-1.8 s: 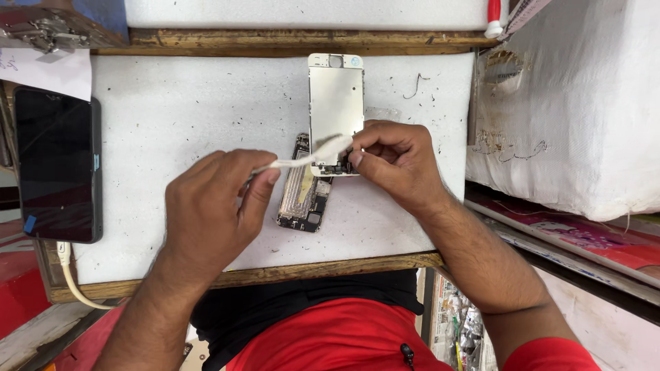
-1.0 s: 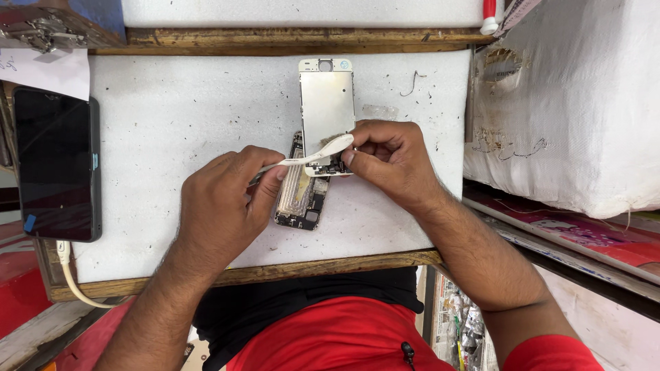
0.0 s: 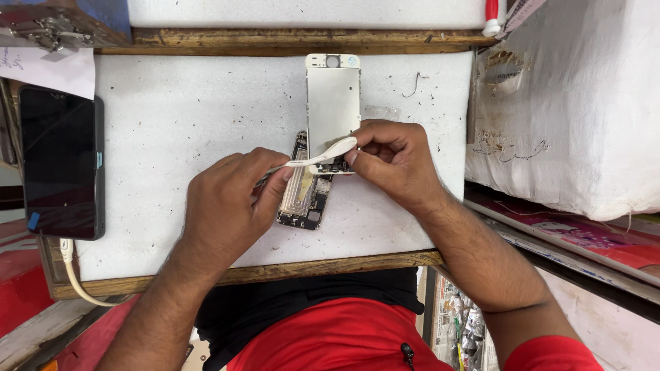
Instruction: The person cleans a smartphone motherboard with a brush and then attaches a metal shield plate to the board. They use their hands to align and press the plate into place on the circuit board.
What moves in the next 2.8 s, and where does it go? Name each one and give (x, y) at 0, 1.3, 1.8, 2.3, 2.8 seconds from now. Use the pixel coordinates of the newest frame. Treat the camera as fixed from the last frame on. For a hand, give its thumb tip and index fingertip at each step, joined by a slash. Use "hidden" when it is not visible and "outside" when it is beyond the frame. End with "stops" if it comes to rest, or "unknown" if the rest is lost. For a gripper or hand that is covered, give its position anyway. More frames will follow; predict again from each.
white toothbrush: (278, 166) (280, 168) (285, 174) (275, 172) (290, 178)
left hand: (289, 173)/(282, 165) (292, 174)/(287, 166) (296, 181)/(291, 170) (273, 179)/(275, 170) (285, 184)/(280, 172)
right hand: (351, 156)/(345, 151) (352, 160)/(344, 154) (350, 165)/(341, 158) (352, 168)/(346, 163) (354, 171)/(344, 163)

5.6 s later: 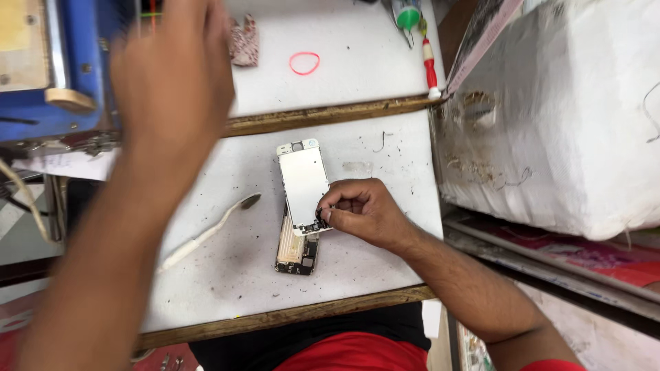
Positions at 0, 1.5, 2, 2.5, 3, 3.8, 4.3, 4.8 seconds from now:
white phone screen with metal shield plate: (305, 187) (309, 221) (309, 204) (312, 200) (314, 197) (315, 195) (324, 177) (329, 155)
left hand: (232, 49)/(233, 59) (282, 216)/(276, 209) (316, 242)/(304, 240) (324, 257)/(309, 248) (327, 253)/(311, 247) (328, 249)/(313, 248) (325, 229)/(317, 226) (322, 207)/(314, 201)
right hand: (327, 215)/(322, 212) (336, 254)/(330, 254) (342, 242)/(338, 241) (344, 242)/(339, 239) (344, 241)/(342, 239) (342, 240)/(340, 237) (352, 205)/(347, 204) (347, 188)/(343, 180)

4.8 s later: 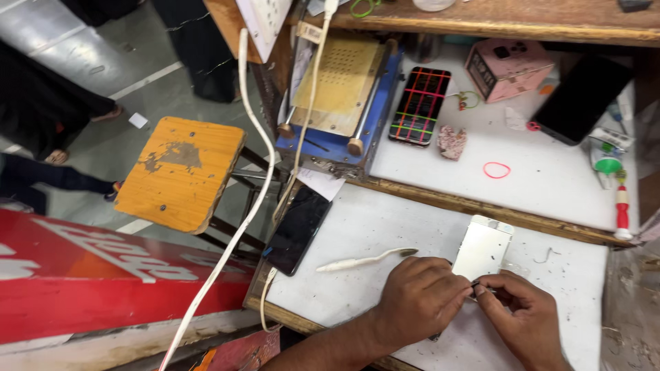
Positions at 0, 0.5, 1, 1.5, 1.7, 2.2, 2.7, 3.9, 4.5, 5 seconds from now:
white phone screen with metal shield plate: (482, 254) (478, 254) (473, 267) (477, 267) (476, 268) (478, 269) (480, 267) (483, 264) (489, 264) (490, 265)
left hand: (467, 293)/(463, 284) (468, 293)/(464, 286) (445, 304)/(455, 289) (450, 311)/(460, 294) (452, 311)/(461, 294) (455, 313)/(461, 293) (460, 311)/(462, 291) (464, 311)/(467, 290) stops
right hand: (481, 293)/(479, 283) (479, 294)/(476, 286) (473, 311)/(472, 306) (473, 314)/(472, 309) (472, 316)/(472, 311) (474, 317)/(474, 312) (472, 313)/(471, 308) (473, 314)/(477, 307) (467, 309)/(476, 305) (469, 310)/(475, 306)

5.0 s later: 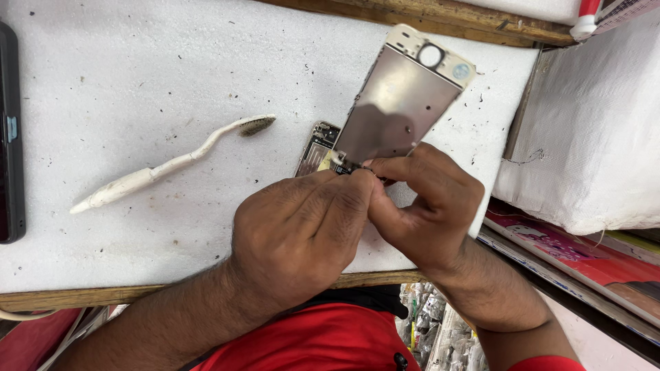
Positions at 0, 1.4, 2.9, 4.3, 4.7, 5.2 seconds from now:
white phone screen with metal shield plate: (397, 103) (389, 98) (367, 134) (320, 88) (333, 82) (325, 85)
left hand: (367, 191)/(362, 168) (360, 185)/(360, 161) (304, 159)/(301, 143) unknown
right hand: (366, 172)/(373, 166) (368, 174)/(369, 165) (378, 196)/(376, 191) (327, 149)/(321, 144) (329, 133)/(321, 126) (326, 135)/(319, 128)

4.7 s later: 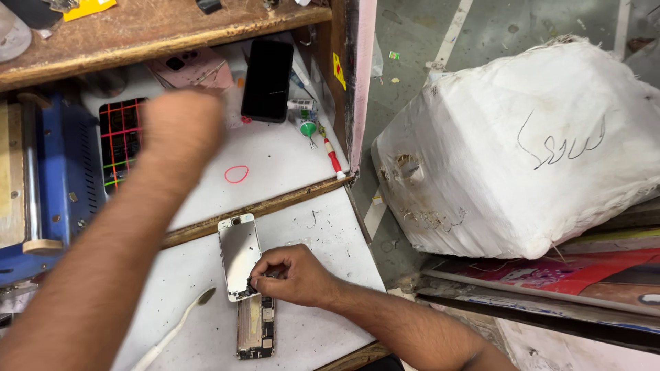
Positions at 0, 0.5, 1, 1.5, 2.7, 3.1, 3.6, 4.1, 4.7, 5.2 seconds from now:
white toothbrush: (171, 335) (171, 335) (171, 335) (171, 335) (209, 304) (231, 290) (222, 281) (214, 272) (218, 307) (223, 306)
white phone screen with metal shield plate: (241, 257) (240, 260) (242, 258) (248, 251) (260, 242) (253, 243) (245, 242) (251, 240) (256, 248) (257, 248)
pink phone box: (192, 72) (192, 72) (208, 78) (204, 72) stops
phone wrapped in colored rubber bands: (122, 142) (122, 142) (122, 142) (114, 134) (142, 153) stops
left hand: (209, 109)/(212, 104) (294, 64)/(281, 40) (203, 79)/(206, 65) (163, 132)/(102, 78) (218, 320)/(212, 298) (220, 304)/(239, 270) unknown
right hand: (248, 283)/(246, 281) (250, 285)/(247, 283) (254, 282)/(251, 281) (256, 272)/(255, 272) (276, 265)/(274, 265) (274, 269)/(268, 267) (261, 273)/(256, 270) (264, 263)/(259, 259) (275, 275)/(268, 271) (276, 279)/(271, 277)

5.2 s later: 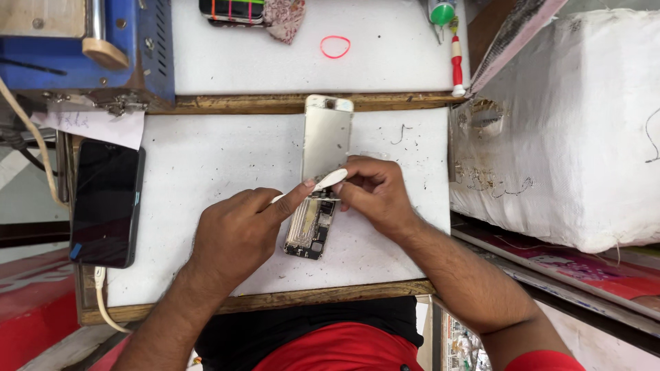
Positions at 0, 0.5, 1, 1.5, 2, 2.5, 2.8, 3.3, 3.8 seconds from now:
white toothbrush: (284, 196) (287, 253) (295, 271) (301, 272) (299, 258) (228, 181) (204, 172) stops
white phone screen with metal shield plate: (326, 147) (309, 197) (316, 203) (321, 200) (324, 193) (314, 174) (318, 158) (320, 159) (332, 141)
left hand: (272, 209)/(307, 180) (322, 263)/(313, 219) (323, 271)/(328, 233) (324, 271)/(330, 232) (296, 258)/(304, 224) (233, 188)/(228, 176) (249, 177)/(237, 148) (290, 192)/(283, 163) (300, 164)/(300, 151)
right hand: (338, 187)/(333, 183) (341, 231)/(335, 229) (346, 247)/(342, 243) (346, 250)/(343, 242) (345, 243)/(340, 236) (334, 212)/(330, 210) (337, 195)/(333, 194) (339, 181)/(332, 175) (342, 161)/(347, 129)

